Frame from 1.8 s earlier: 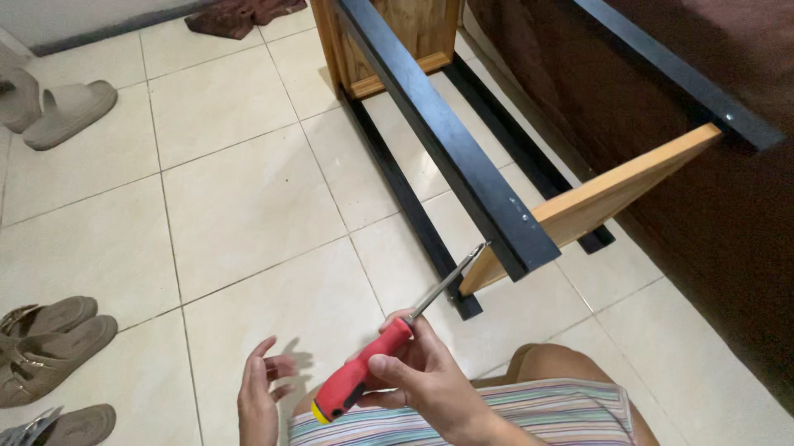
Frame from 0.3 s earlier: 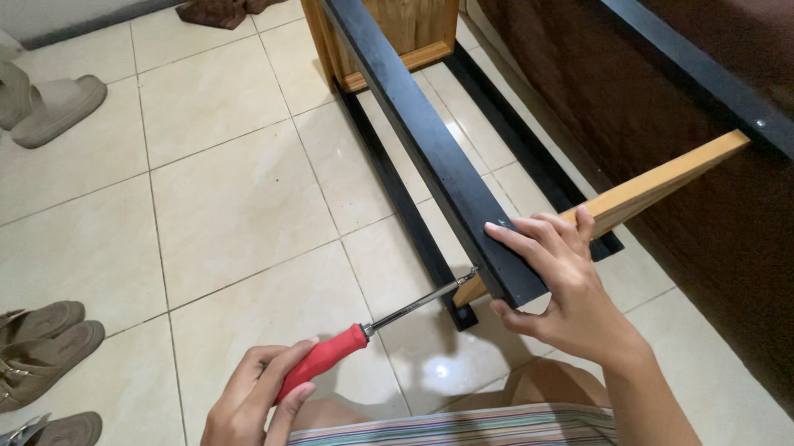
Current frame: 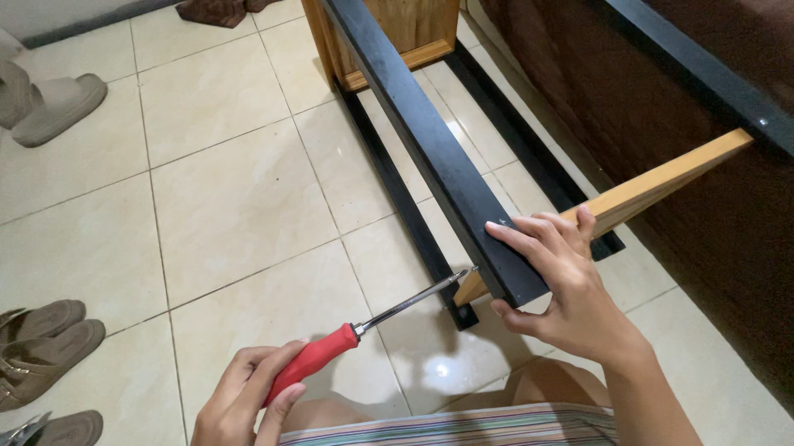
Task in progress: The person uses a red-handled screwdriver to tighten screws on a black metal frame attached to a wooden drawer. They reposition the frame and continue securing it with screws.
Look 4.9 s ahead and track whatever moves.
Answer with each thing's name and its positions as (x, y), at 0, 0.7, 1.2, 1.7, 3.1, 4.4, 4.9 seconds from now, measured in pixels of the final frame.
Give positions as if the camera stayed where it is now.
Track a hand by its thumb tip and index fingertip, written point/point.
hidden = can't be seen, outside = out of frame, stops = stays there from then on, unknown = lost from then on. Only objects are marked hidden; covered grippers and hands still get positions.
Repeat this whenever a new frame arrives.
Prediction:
red-handled screwdriver: (347, 336) (349, 333) (351, 333) (349, 333) (354, 329) (355, 328) (362, 326)
left hand: (299, 382)/(298, 342) (303, 375)/(304, 339) (304, 375)/(306, 337) (303, 375)/(305, 337) (306, 367)/(311, 337) (335, 358)/(333, 326) (324, 342)/(337, 325)
right hand: (489, 313)/(490, 230) (488, 310)/(488, 228) (485, 309)/(489, 228) (485, 310)/(487, 227) (492, 307)/(490, 228) (500, 305)/(493, 230) (505, 305)/(498, 230)

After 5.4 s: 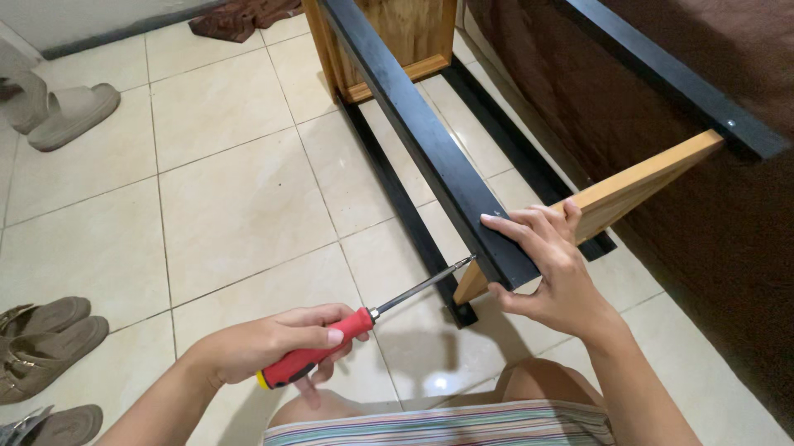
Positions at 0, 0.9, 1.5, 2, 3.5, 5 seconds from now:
left hand: (337, 333)/(364, 339) (341, 319)/(355, 335) (359, 333)/(353, 317) (331, 338)/(370, 346) (353, 342)/(363, 303) (362, 347)/(353, 338)

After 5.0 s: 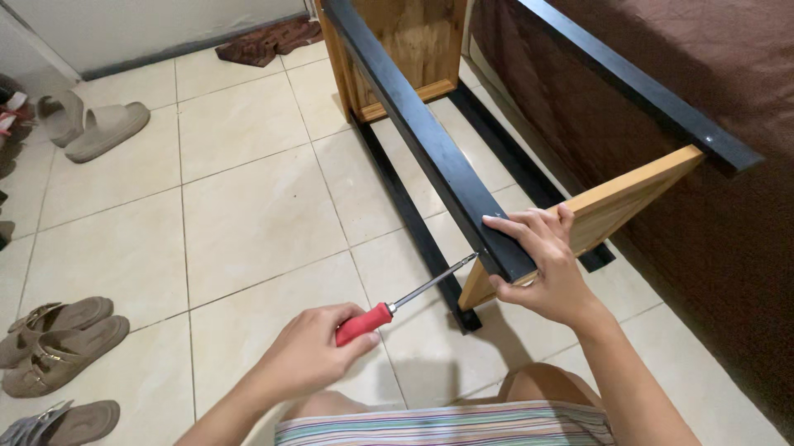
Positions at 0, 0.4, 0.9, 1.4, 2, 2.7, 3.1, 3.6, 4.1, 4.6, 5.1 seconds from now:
red-handled screwdriver: (380, 315) (382, 320) (368, 291) (371, 305) (373, 311) (371, 296) (373, 302) (373, 295) (377, 304) (372, 291) (380, 308)
left hand: (367, 342)/(360, 334) (363, 329)/(375, 346) (327, 310)/(351, 279) (353, 298)/(364, 333) (367, 321)/(364, 315) (327, 310)/(361, 279) (355, 332)/(349, 329) (336, 314)/(354, 289) (350, 324)/(364, 322) (320, 297)/(358, 271) (357, 337)/(375, 332)

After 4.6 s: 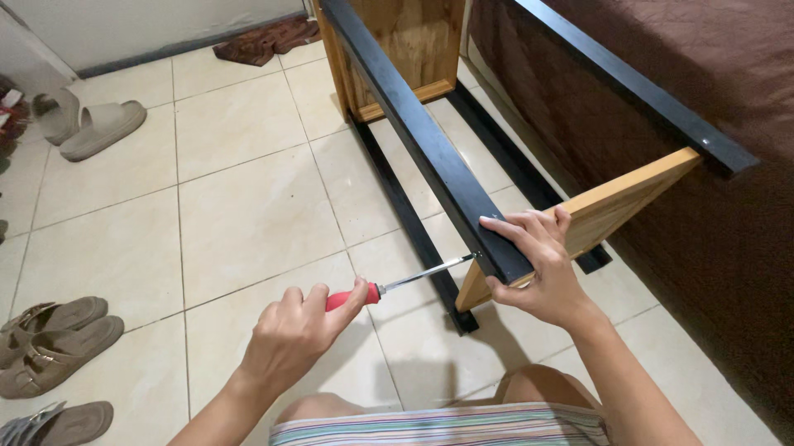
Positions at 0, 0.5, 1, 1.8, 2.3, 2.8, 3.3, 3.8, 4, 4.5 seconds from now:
red-handled screwdriver: (371, 294) (378, 310) (374, 301) (369, 294) (377, 308) (373, 308) (372, 300) (378, 305) (379, 301) (385, 316)
left hand: (319, 299)/(357, 273) (355, 339)/(373, 335) (332, 309)/(359, 283) (351, 317)/(358, 288) (367, 341)/(368, 315) (368, 332)/(376, 302) (365, 319)/(359, 280) (364, 324)/(356, 311) (346, 307)/(348, 301) (365, 324)/(385, 335)

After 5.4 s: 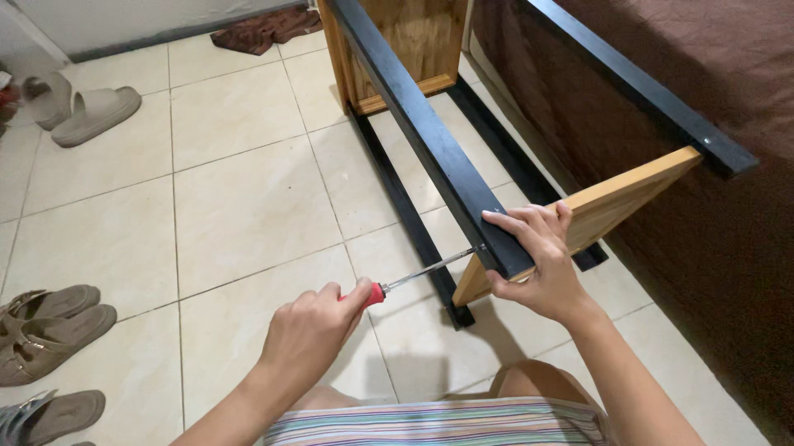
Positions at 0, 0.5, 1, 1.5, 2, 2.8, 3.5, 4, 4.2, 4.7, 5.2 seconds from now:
left hand: (362, 304)/(360, 291) (379, 319)/(375, 334) (370, 305)/(352, 300) (364, 300)/(353, 289) (377, 318)/(371, 322) (369, 306)/(357, 298) (356, 297)/(348, 292) (349, 298)/(346, 293) (346, 298)/(346, 293) stops

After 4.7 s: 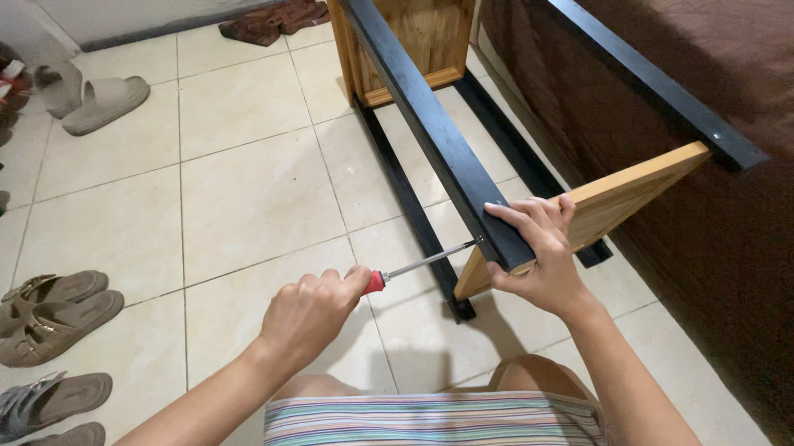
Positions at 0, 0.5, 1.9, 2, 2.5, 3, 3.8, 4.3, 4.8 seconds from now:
red-handled screwdriver: (375, 281) (376, 282) (605, 275) (640, 285) outside (792, 187) (625, 264) (471, 349) (508, 341)
black metal frame with wooden drawer and shelf: (445, 138) (447, 138) (492, 152) (497, 151) (465, 141) (439, 144) (424, 202) (433, 187) (385, 198)
left hand: (345, 288)/(347, 282) (345, 287)/(347, 279) (641, 316)/(603, 278) (655, 318)/(615, 261) (545, 261)/(540, 220) (481, 265)/(487, 211) (278, 227)/(264, 194) (153, 252)/(122, 202) (108, 240)/(67, 229)
right hand: (490, 268)/(490, 210) (490, 269)/(490, 210) (578, 362)/(585, 310) (622, 357)/(623, 322) (791, 172)/outside (757, 174)/(746, 166) (596, 254)/(583, 235) (444, 343)/(445, 300) (486, 354)/(493, 342)

